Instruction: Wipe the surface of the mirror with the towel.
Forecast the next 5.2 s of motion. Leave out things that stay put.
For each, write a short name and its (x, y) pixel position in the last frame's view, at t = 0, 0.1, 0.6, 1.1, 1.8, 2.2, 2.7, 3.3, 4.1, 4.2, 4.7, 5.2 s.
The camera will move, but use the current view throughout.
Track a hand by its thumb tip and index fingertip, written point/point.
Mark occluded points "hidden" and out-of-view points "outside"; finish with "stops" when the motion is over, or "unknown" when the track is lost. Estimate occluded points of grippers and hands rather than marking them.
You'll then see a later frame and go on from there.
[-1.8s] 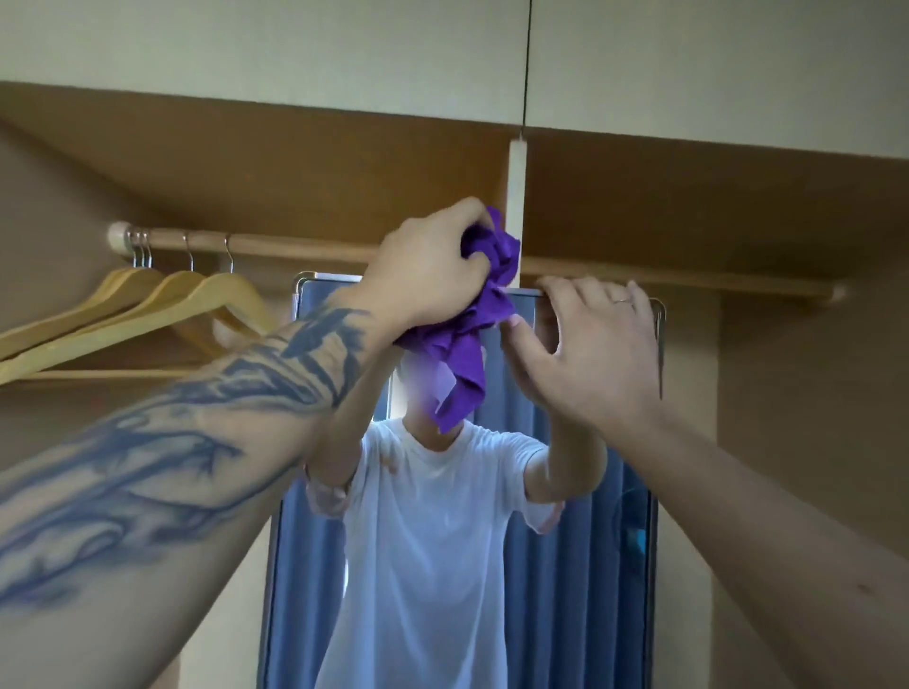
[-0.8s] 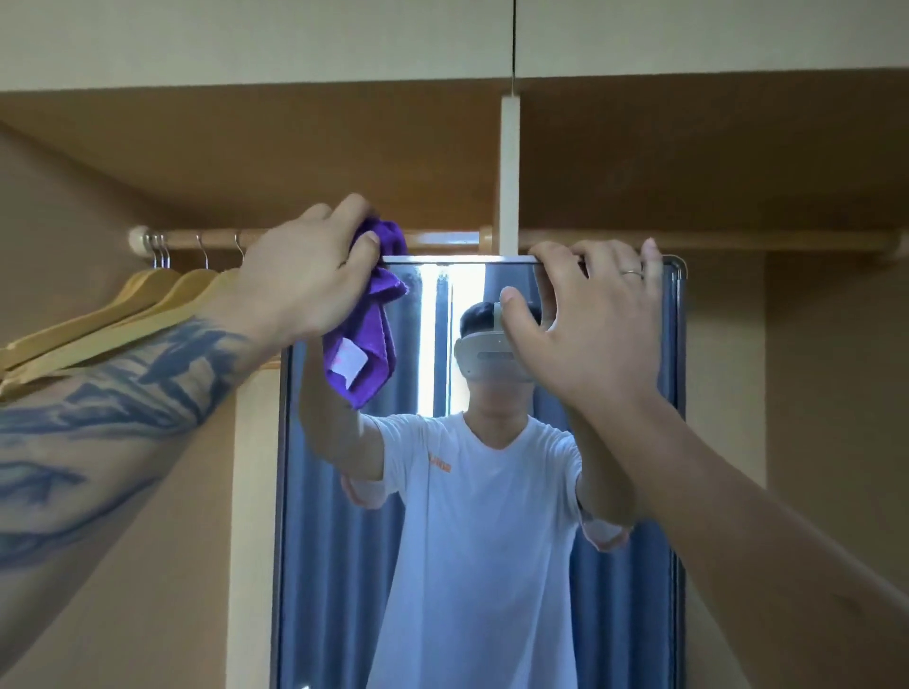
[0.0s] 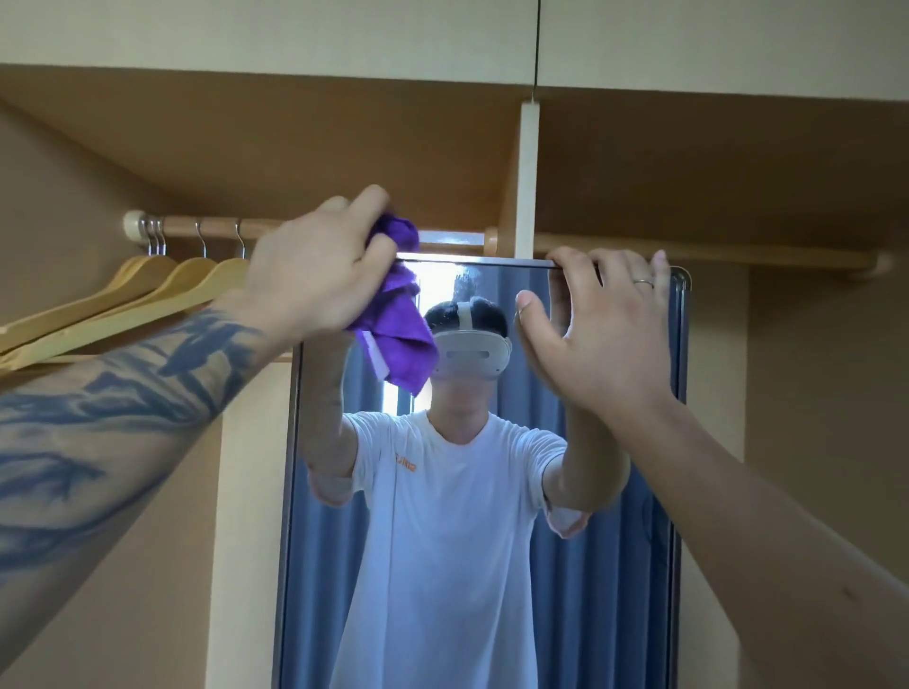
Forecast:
purple towel: (396, 310) (382, 306) (491, 347) (432, 322) (465, 342) (378, 316) (324, 318) (328, 484) (335, 506) (333, 552) (329, 407) (338, 418)
metal-framed mirror: (483, 476) (482, 476) (481, 474) (484, 463) (481, 456) (495, 472) (503, 480) (500, 502) (500, 510) stops
left hand: (386, 232)/(378, 221) (368, 228)/(361, 222) (506, 236)/(497, 213) (425, 230)/(414, 231) (488, 238)/(489, 221) (364, 233)/(372, 221) (276, 272)/(294, 270) (273, 419)/(292, 410) (278, 435)/(297, 430) (271, 484)/(295, 477) (280, 326)/(298, 341) (284, 349)/(308, 368)
right hand: (535, 291)/(559, 263) (534, 291)/(559, 264) (536, 295)/(560, 263) (531, 290)/(556, 261) (530, 295)/(558, 264) (527, 294)/(554, 263) (419, 315)/(445, 253) (395, 331)/(435, 258) stops

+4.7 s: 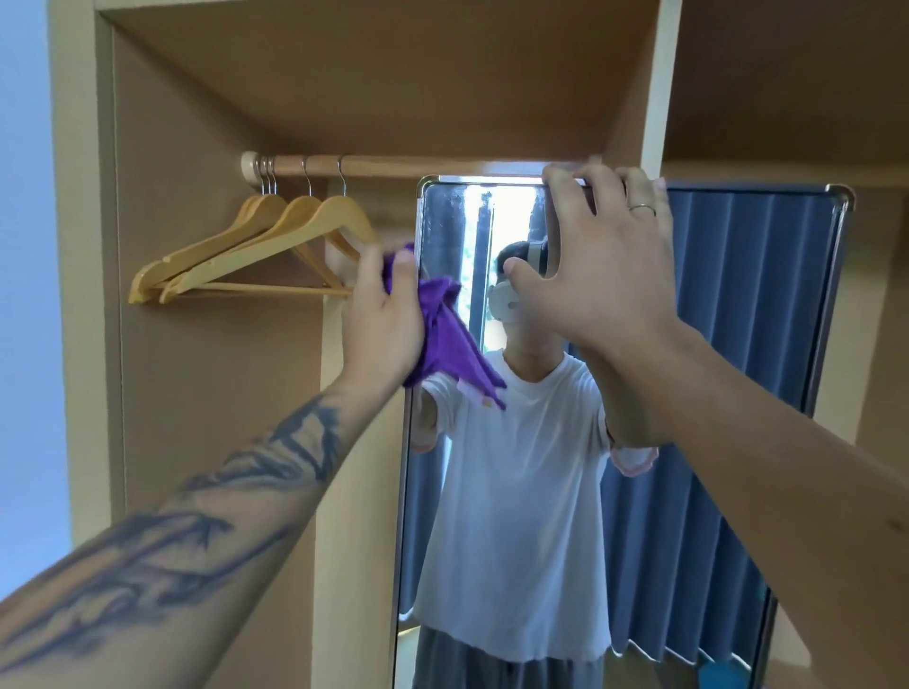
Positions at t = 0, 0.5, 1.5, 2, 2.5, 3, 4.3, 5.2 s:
purple towel: (443, 331) (451, 341) (449, 307) (441, 554) (432, 464) (435, 544) (432, 604) (441, 602)
metal-framed mirror: (608, 433) (608, 435) (606, 442) (601, 465) (599, 464) (574, 501) (596, 495) (598, 494)
left hand: (401, 252)/(415, 267) (405, 274)/(423, 293) (417, 222)/(429, 257) (391, 475)/(416, 502) (392, 377)/(411, 408) (386, 471)/(420, 497) (408, 527)/(426, 539) (461, 556)/(417, 538)
right hand: (515, 256)/(557, 173) (515, 259)/(554, 179) (513, 258)/(554, 175) (515, 257)/(555, 167) (472, 516)/(491, 434) (475, 516)/(493, 431) (489, 540)/(498, 455) (475, 548)/(500, 462)

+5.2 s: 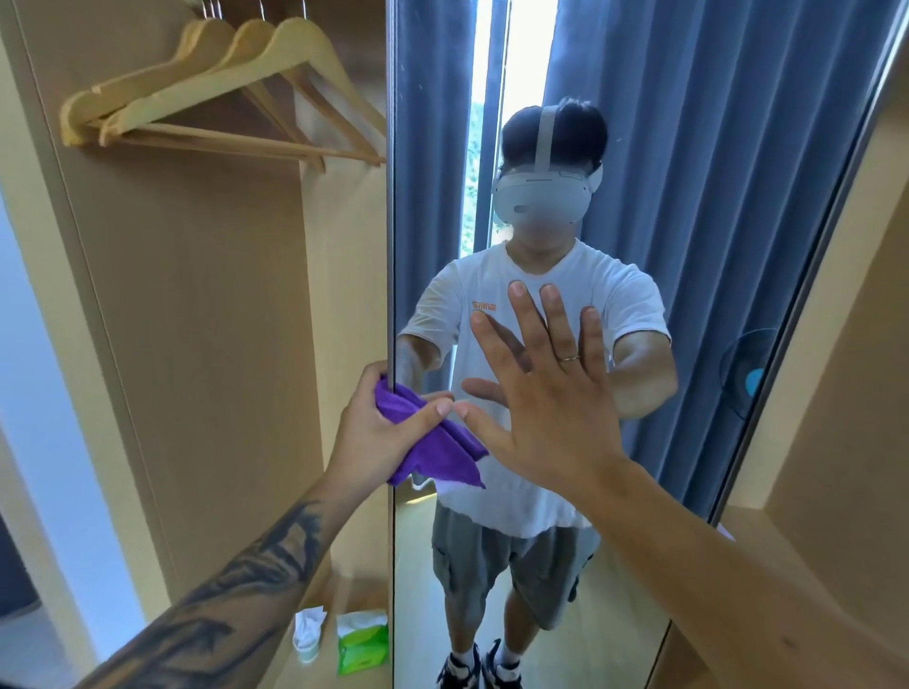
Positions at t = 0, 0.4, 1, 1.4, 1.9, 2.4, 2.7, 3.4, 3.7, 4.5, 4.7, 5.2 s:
purple towel: (433, 440) (421, 437) (419, 472) (418, 542) (417, 440) (416, 544) (407, 535) (420, 521) (415, 563) (419, 505) (410, 559) (410, 479)
metal-framed mirror: (589, 334) (587, 332) (563, 373) (555, 385) (562, 384) (561, 392) (566, 387) (564, 392) (567, 393) (570, 405) (568, 408) (568, 415)
left hand: (452, 401)/(408, 387) (432, 361)/(407, 380) (443, 474)/(414, 422) (438, 541)/(411, 510) (444, 421)/(406, 380) (435, 546)/(408, 513) (437, 518)/(405, 487) (445, 526)/(409, 485) (437, 557)/(408, 521) (440, 514)/(412, 467) (399, 572)/(412, 512) (405, 490)/(395, 424)
right hand: (464, 389)/(491, 309) (473, 393)/(489, 307) (475, 392)/(494, 308) (473, 442)/(496, 366) (464, 503)/(490, 421) (455, 518)/(488, 423) (472, 515)/(489, 425) (463, 520)/(489, 425) (477, 522)/(489, 427) (475, 513)/(490, 426) (473, 514)/(487, 426) (483, 514)/(488, 429)

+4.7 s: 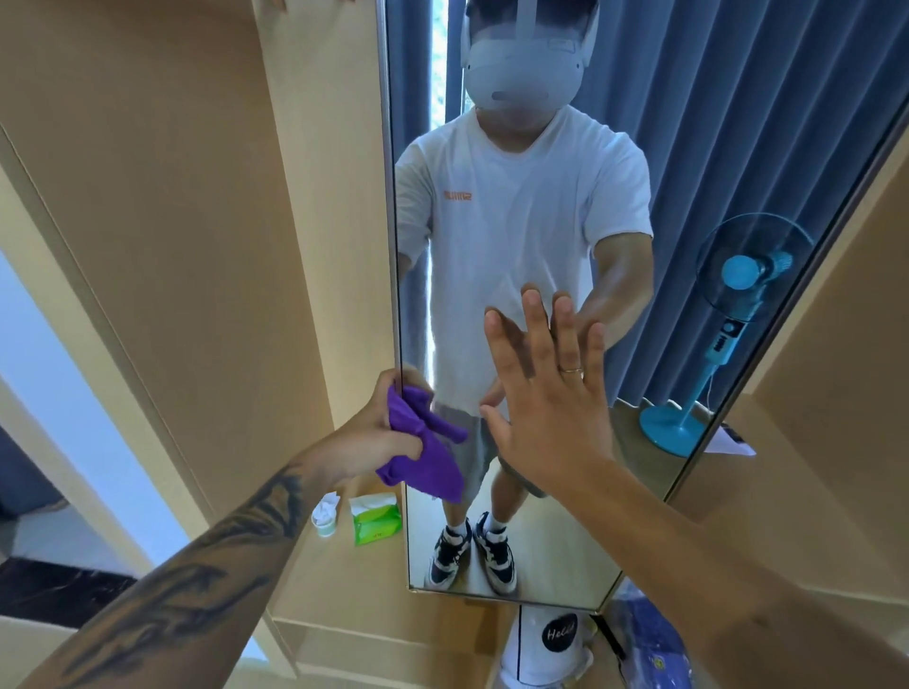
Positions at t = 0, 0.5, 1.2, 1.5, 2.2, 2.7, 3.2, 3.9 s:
purple towel: (423, 443) (420, 365) (431, 466) (429, 483) (422, 489) (423, 476) (426, 476) (414, 438)
metal-framed mirror: (594, 284) (593, 291) (548, 334) (547, 346) (552, 352) (559, 354) (552, 359) (550, 362)
left hand: (413, 455)/(422, 400) (416, 375)/(400, 309) (426, 477)/(413, 439) (431, 482)/(414, 449) (416, 511)/(421, 452) (423, 488)/(410, 447) (426, 489)/(416, 442) (418, 447)/(407, 400)
right hand: (486, 399)/(503, 306) (497, 398)/(505, 309) (492, 451)/(505, 380) (478, 468)/(501, 395) (480, 476)/(502, 398) (480, 482)/(501, 401) (481, 500)/(495, 422) (479, 493)/(495, 422)

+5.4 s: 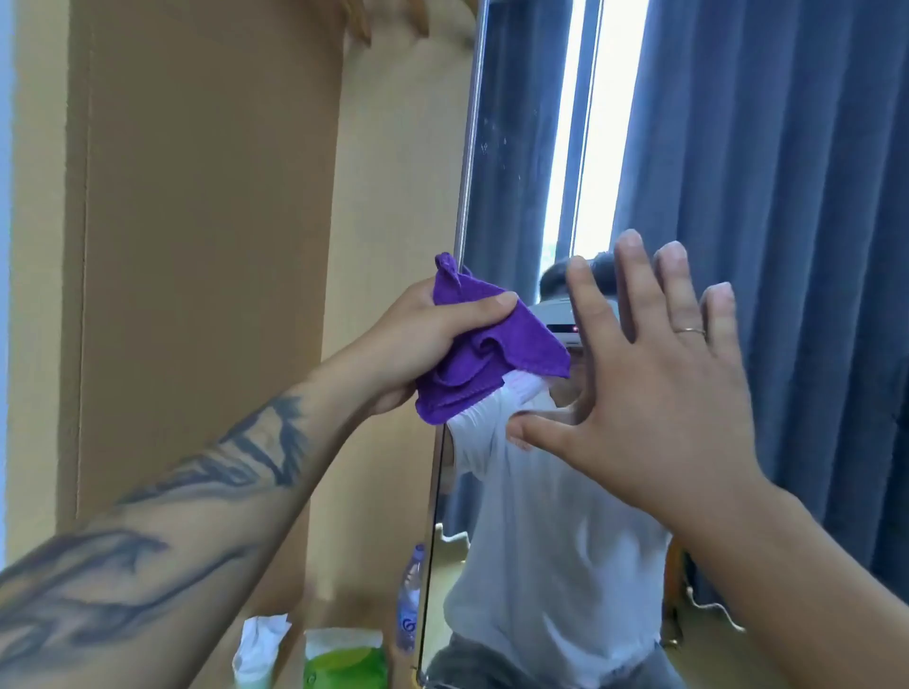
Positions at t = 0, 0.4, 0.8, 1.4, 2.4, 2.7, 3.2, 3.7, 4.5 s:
purple towel: (483, 341) (489, 303) (480, 382) (489, 274) (480, 344) (486, 389) (467, 594) (486, 441) (488, 437)
metal-framed mirror: (675, 341) (702, 334) (697, 361) (688, 350) (695, 378) (690, 403) (678, 412) (678, 418) (684, 404)
left hand: (513, 297)/(507, 312) (515, 260)/(511, 269) (504, 342)/(501, 349) (521, 209)/(511, 224) (501, 270)/(497, 306) (488, 331)/(485, 349) (457, 519)/(463, 529) (473, 390)/(456, 397) (478, 373)/(448, 356)
right hand: (509, 420)/(583, 266) (505, 424)/(584, 256) (535, 434)/(627, 253) (538, 431)/(620, 265) (556, 437)/(620, 333) (562, 446)/(624, 347) (562, 502)/(609, 414) (561, 501)/(609, 416) (562, 509)/(609, 419)

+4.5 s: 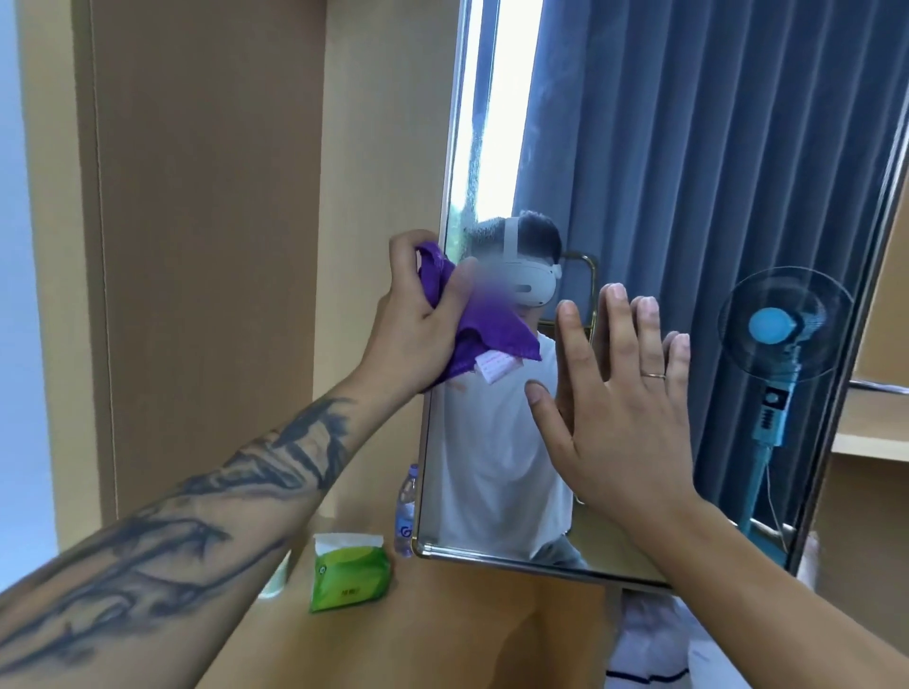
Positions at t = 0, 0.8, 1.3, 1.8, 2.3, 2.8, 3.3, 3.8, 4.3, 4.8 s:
purple towel: (480, 318) (451, 517) (463, 411) (456, 499) (463, 433) (454, 499) (454, 558) outside outside (541, 645)
metal-framed mirror: (646, 291) (643, 308) (636, 322) (640, 323) (633, 335) (641, 324) (633, 345) (617, 380) (617, 380) (615, 406)
left hand: (472, 260)/(445, 250) (425, 464)/(445, 458) (445, 364)/(430, 344) (436, 448)/(426, 436) (450, 383)/(432, 383) (435, 440)/(427, 448) (433, 508)/(430, 512) (435, 615)/(443, 620) (448, 587)/(448, 578) (436, 470)/(418, 402)
right hand: (542, 377)/(582, 301) (545, 386)/(586, 315) (544, 385)/(584, 316) (543, 391)/(582, 319) (543, 397)/(585, 327) (538, 422)/(575, 349) (542, 439)/(571, 373) outside/(452, 651) (475, 674)/(509, 623) (567, 603)/(569, 571)

